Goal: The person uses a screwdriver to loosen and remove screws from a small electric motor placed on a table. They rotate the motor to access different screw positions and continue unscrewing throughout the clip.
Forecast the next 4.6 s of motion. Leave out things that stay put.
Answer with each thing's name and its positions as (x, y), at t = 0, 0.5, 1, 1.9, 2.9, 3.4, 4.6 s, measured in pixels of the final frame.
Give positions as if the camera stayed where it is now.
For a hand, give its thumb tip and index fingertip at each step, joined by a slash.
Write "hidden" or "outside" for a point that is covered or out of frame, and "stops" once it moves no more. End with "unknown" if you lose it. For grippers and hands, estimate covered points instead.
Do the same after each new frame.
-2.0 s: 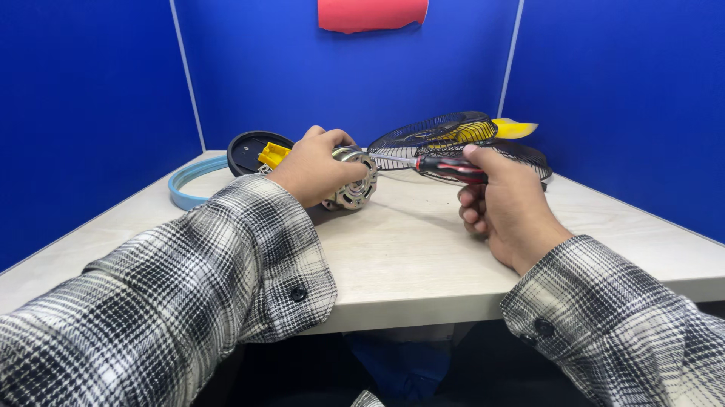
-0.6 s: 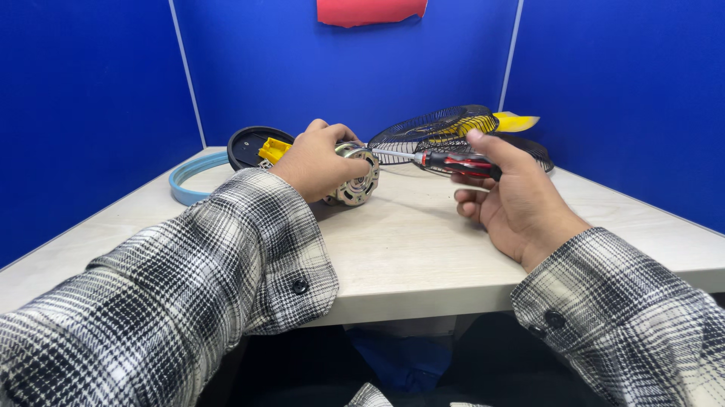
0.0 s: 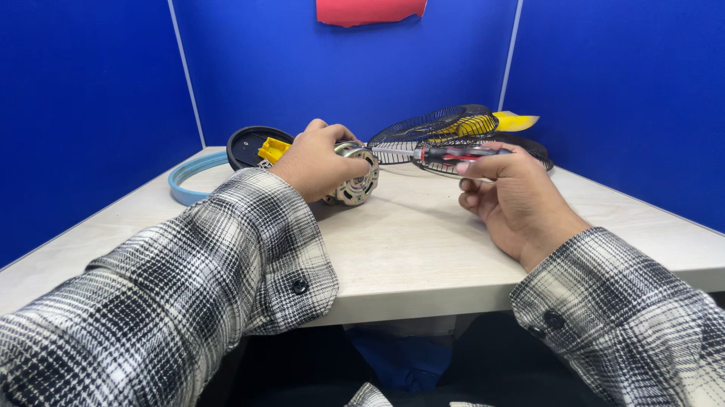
small metal electric motor: (352, 176) (352, 177) (352, 176) (367, 181) stops
red and black screwdriver: (444, 154) (437, 173) (419, 190) (408, 202) stops
left hand: (368, 170)/(353, 149) (367, 170)/(353, 150) (366, 169)/(354, 150) (379, 176)/(380, 152) (377, 176)/(383, 115) (375, 176)/(381, 105) (375, 170)/(368, 89)
right hand: (464, 167)/(474, 153) (458, 165)/(464, 157) (426, 199)/(429, 196) (381, 147)/(389, 164) (383, 146)/(391, 158) (384, 147)/(390, 159) (387, 149)/(393, 161)

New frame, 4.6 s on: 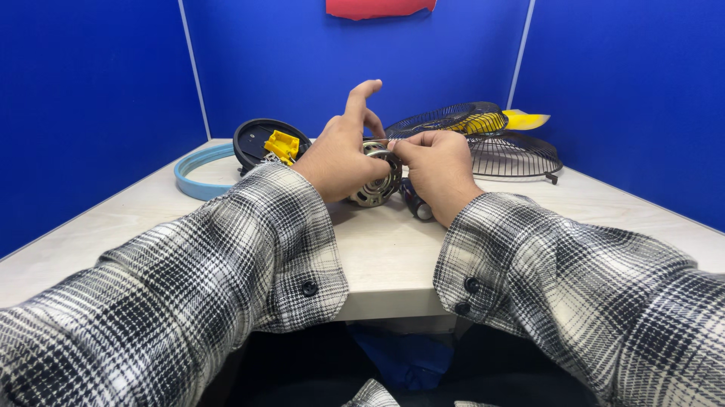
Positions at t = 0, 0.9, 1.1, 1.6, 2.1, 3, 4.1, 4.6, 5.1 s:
small metal electric motor: (375, 176) (374, 176) (374, 175) (373, 175) (373, 176) (370, 174) (358, 177) (367, 177) (367, 177)
long silver screw: (382, 139) (382, 139) (382, 139) (382, 139) (380, 139) (385, 139) hidden hidden (417, 123)
left hand: (380, 165)/(374, 83) (379, 166)/(374, 83) (379, 165)/(372, 83) (380, 164)/(378, 82) (383, 165)/(379, 92) (378, 168)/(377, 98) (376, 138)/(382, 127) (357, 105)/(360, 93) (401, 119)/(408, 79)
right hand: (393, 144)/(398, 156) (393, 144)/(397, 155) (394, 144)/(396, 155) (393, 142)/(395, 155) (393, 144)/(396, 157) (397, 147)/(402, 160) (388, 155)/(394, 159) (385, 150)/(393, 152) (433, 125)/(429, 119)

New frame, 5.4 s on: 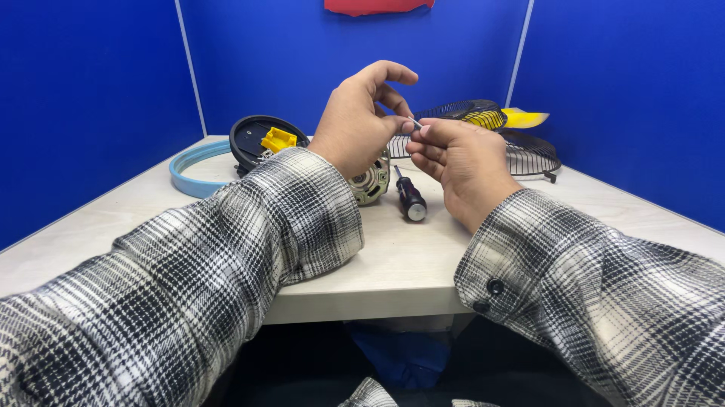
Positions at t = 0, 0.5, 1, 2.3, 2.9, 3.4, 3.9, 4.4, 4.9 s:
long silver screw: (416, 123) (416, 125) (415, 125) (405, 129) (395, 138) (397, 141) (400, 140) (396, 136) (395, 135)
left hand: (407, 119)/(413, 80) (404, 118)/(409, 85) (403, 117)/(408, 84) (395, 122)/(395, 88) (390, 136)/(394, 119) (393, 141)/(391, 130) (394, 140)/(390, 141) (383, 129)/(388, 137) (385, 136)/(389, 134)
right hand: (424, 126)/(420, 126) (426, 130)/(420, 129) (427, 121)/(418, 131) (412, 126)/(404, 148) (404, 138)/(399, 149) (408, 136)/(401, 141) (411, 133)/(404, 148) (404, 137)/(397, 141) (409, 132)/(403, 159)

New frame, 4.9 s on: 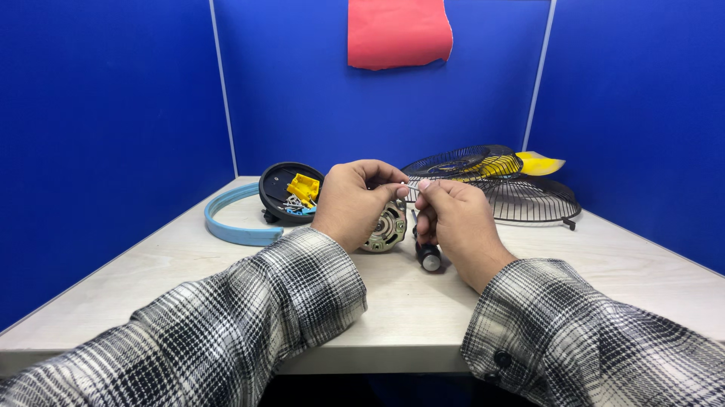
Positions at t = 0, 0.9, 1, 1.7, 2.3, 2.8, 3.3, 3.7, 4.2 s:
long silver screw: (412, 185) (414, 185) (414, 186) (414, 185) (413, 187) (414, 185) (412, 185) (342, 149) hidden
left hand: (402, 187)/(406, 184) (405, 187)/(406, 185) (405, 186)/(406, 185) (405, 186)/(406, 184) (403, 185)/(406, 183) (405, 185)/(407, 182) (407, 187)/(408, 185) (340, 157)/(334, 154) (278, 187)/(277, 185)
right hand: (426, 182)/(420, 208) (426, 180)/(419, 195) (431, 175)/(421, 192) (426, 185)/(421, 194) (429, 176)/(419, 195) (432, 172)/(420, 193) (424, 181)/(417, 195) (414, 212)/(425, 223) (429, 246)/(426, 241)

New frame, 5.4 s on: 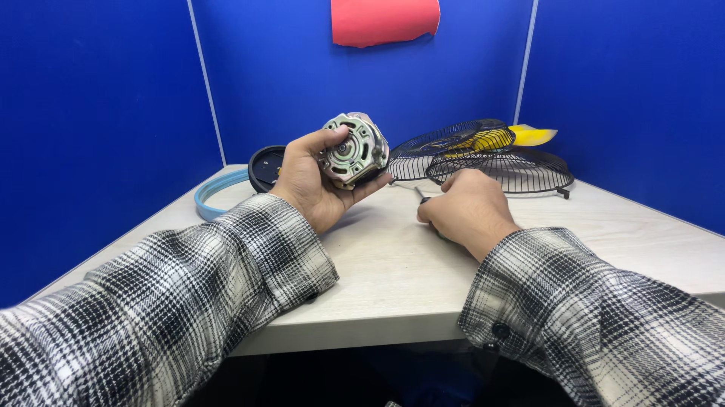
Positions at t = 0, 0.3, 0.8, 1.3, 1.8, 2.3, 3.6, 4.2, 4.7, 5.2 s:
small metal electric motor: (355, 150) (359, 155) (372, 173) (386, 191) (391, 190) (365, 186) stops
red and black screwdriver: (427, 208) (442, 166) (435, 159) (438, 151) (459, 162) (445, 183) (447, 193) (444, 193) (435, 199) (434, 197)
left hand: (344, 128)/(360, 131) (335, 125)/(377, 153) (360, 147)/(399, 185) (374, 140)/(368, 183) (409, 188)/(378, 166) (373, 187)/(358, 161) (372, 189)/(378, 159) (371, 191)/(379, 161) (370, 188)/(375, 165) (372, 183)/(373, 162)
right hand: (424, 216)/(445, 197) (423, 166)/(430, 182) (393, 170)/(395, 181) (382, 201)/(414, 189) (448, 176)/(442, 188) (440, 171)/(439, 176) (449, 191)/(461, 191) (445, 190)/(457, 192) (429, 181)/(433, 199) (431, 177)/(420, 207)

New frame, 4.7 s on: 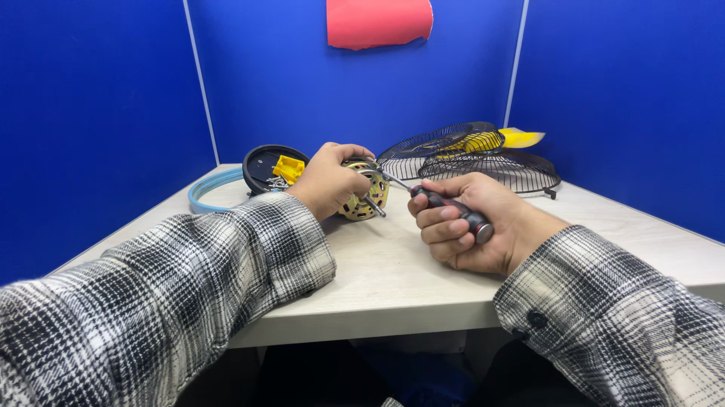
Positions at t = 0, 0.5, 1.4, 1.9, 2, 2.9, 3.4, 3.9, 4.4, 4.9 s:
red and black screwdriver: (429, 198) (429, 196) (437, 193) (436, 190) (438, 187) (444, 178) stops
left hand: (366, 188)/(371, 167) (369, 184)/(369, 164) (373, 179)/(358, 166) stops
right hand: (424, 181)/(427, 199) (426, 177)/(415, 206) (468, 186)/(446, 187) (467, 182)/(451, 190) (468, 191)/(460, 185) (471, 185)/(486, 171) (472, 179)/(487, 171) (495, 162)/(478, 189) (478, 165)/(476, 181) (470, 181)/(471, 184)

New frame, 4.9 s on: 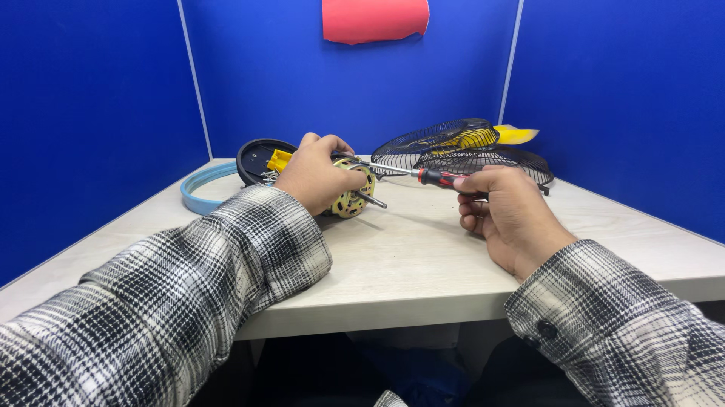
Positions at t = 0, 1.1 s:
right hand: (461, 179)/(462, 182) (461, 192)/(481, 168)

